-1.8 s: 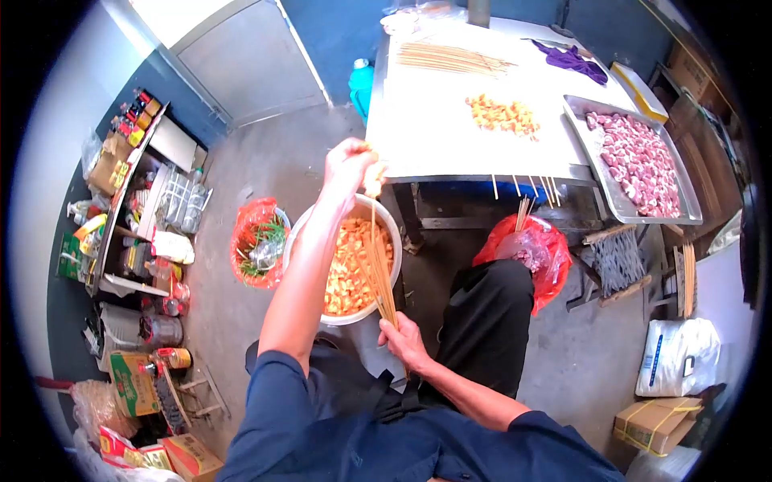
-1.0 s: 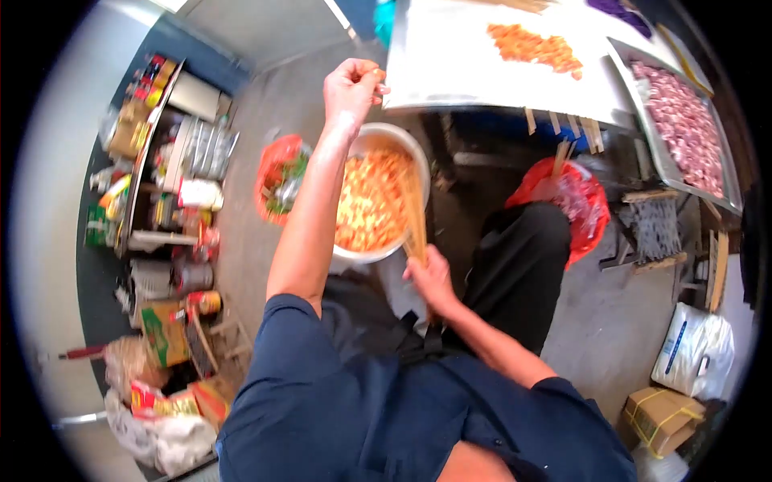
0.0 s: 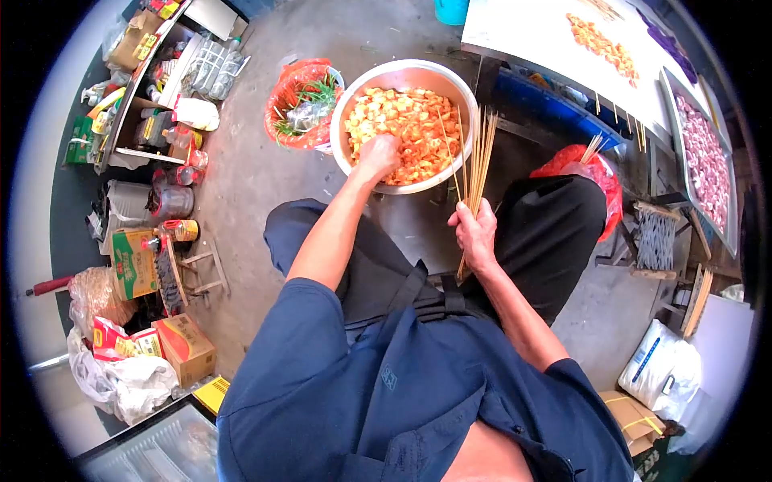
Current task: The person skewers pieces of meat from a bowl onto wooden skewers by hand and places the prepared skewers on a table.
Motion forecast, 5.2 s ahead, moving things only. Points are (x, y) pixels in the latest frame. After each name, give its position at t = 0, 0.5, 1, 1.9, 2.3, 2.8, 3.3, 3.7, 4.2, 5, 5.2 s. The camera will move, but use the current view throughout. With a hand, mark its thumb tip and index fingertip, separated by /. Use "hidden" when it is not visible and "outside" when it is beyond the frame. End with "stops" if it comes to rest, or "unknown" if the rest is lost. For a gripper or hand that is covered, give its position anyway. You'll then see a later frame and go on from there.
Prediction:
bundle of wooden skewers: (474, 183) (468, 184) (463, 187) (454, 191) (453, 191) (452, 192) (453, 193) (454, 195) (453, 200) (458, 169) (462, 158)
pale marinated meat chunk: hidden hidden hidden hidden (388, 128) (389, 131) (391, 131) (394, 134) (404, 145) (436, 164) (438, 150)
left hand: (399, 156)/(395, 152) (402, 141)/(399, 130) (400, 133)/(400, 121) (394, 122)/(399, 121) (388, 123)/(391, 121) (387, 122)/(390, 118) (391, 123)/(389, 121) (395, 127)/(394, 125) (406, 138)/(405, 136) (439, 156)/(431, 155) (409, 133)/(405, 134)

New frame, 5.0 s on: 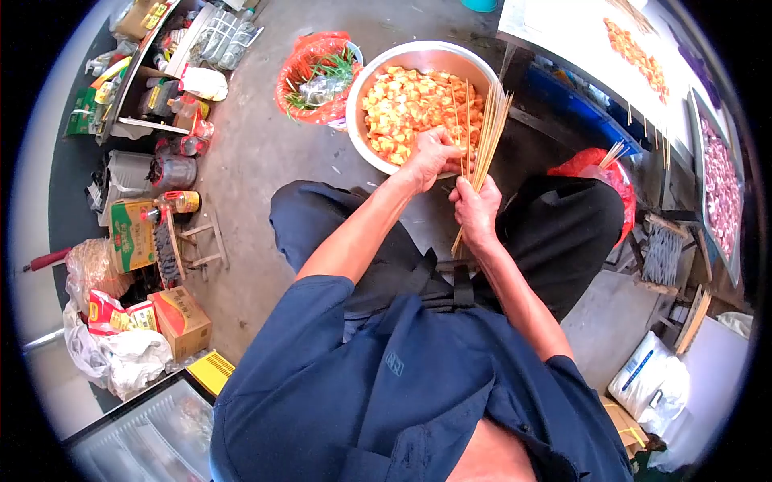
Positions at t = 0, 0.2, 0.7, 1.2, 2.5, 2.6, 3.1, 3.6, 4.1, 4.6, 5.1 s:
bundle of wooden skewers: (481, 160) (487, 150) (485, 170) (478, 176) (471, 178) (474, 178) (481, 174) (478, 175) stops
pale marinated meat chunk: (458, 153) (463, 139) (462, 163) (453, 172) (446, 177) (449, 176) (458, 170) (454, 174) stops
orange marinated meat chunk: hidden hidden hidden (418, 115) (418, 109) (423, 108) (438, 108) (434, 111) (405, 104) (417, 107) (424, 109)
left hand: (463, 145)/(454, 143) (432, 117)/(427, 118) (417, 122)/(415, 118) (423, 115)/(424, 108) (419, 100)/(421, 93) (424, 104)/(424, 97) (434, 107)/(431, 107) (432, 104)/(426, 102) (406, 95)/(405, 94) (417, 100)/(413, 97) (426, 104)/(420, 101)
right hand: (461, 176)/(463, 179) (467, 170)/(467, 171) (467, 193)/(468, 197) (462, 200)/(463, 205) (456, 204)/(457, 209) (457, 202)/(459, 208) (465, 199)/(466, 204) (463, 202)/(466, 207) stops

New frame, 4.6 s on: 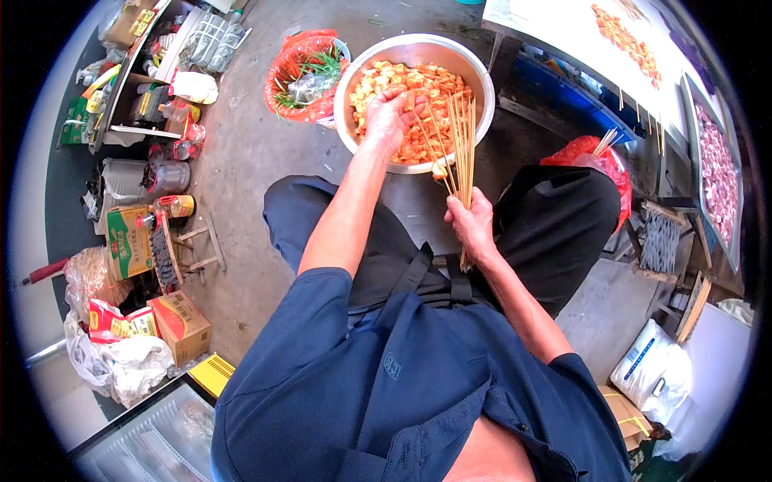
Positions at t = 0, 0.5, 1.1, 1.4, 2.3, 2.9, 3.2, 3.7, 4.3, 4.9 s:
bundle of wooden skewers: (464, 171) (465, 171) (466, 176) (467, 172) (496, 158) (493, 165) (484, 167) (472, 169) (467, 170) (466, 177)
pale marinated meat chunk: (439, 171) (440, 170) (439, 177) (441, 170) (471, 149) (468, 156) (459, 161) (446, 168) (442, 170) (440, 178)
orange marinated meat chunk: (404, 100) (411, 102) (414, 116) (435, 140) (470, 127) (467, 134) (456, 138) (440, 145) (434, 149) (435, 157)
left hand: (403, 94)/(400, 90) (413, 97)/(407, 94) (420, 108)/(412, 103) (432, 127)/(428, 123) (446, 127)/(440, 116) (436, 131)/(435, 125) (429, 126)/(427, 121) (408, 92)/(410, 93) (408, 92)/(404, 89) (418, 103)/(416, 97)
right hand: (450, 198)/(453, 203) (452, 199)/(455, 204) (450, 205)/(453, 209) (448, 196)/(451, 200) (475, 176)/(478, 180) (473, 183)/(475, 188) unknown

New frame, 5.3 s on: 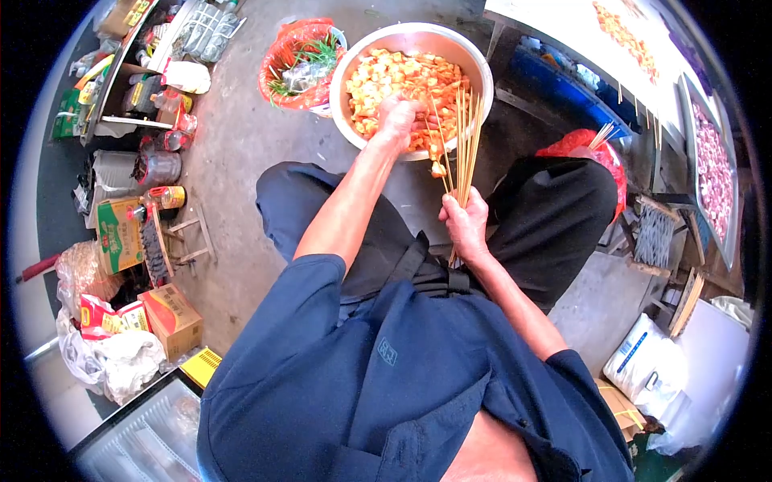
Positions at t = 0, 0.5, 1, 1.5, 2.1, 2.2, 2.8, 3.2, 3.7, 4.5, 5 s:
bundle of wooden skewers: (464, 169) (462, 157) (483, 149) (483, 156) (460, 160) (459, 161) (467, 158) (463, 159) (459, 161) (463, 160) (464, 157)
pale marinated meat chunk: (438, 170) (437, 151) (458, 139) (456, 147) (434, 160) (433, 161) (442, 154) (437, 159) (434, 161) (435, 161) (438, 155)
left hand: (423, 103)/(420, 99) (436, 109)/(424, 108) (419, 108)/(414, 109) (419, 107)/(421, 103) (405, 90)/(402, 82) (405, 89)/(402, 82) (425, 101)/(421, 90) (406, 93)/(401, 87) (401, 87)/(404, 81) (407, 91)/(401, 87) (423, 101)/(414, 96)
right hand: (447, 196)/(449, 200) (443, 178)/(445, 182) (462, 166)/(464, 170) (463, 173)/(465, 177) (444, 187)/(447, 191) (443, 187)/(446, 191) (449, 180)/(453, 185) (447, 185)/(450, 190) (444, 187)/(447, 192) (446, 188)/(449, 193) (446, 183)/(449, 187)

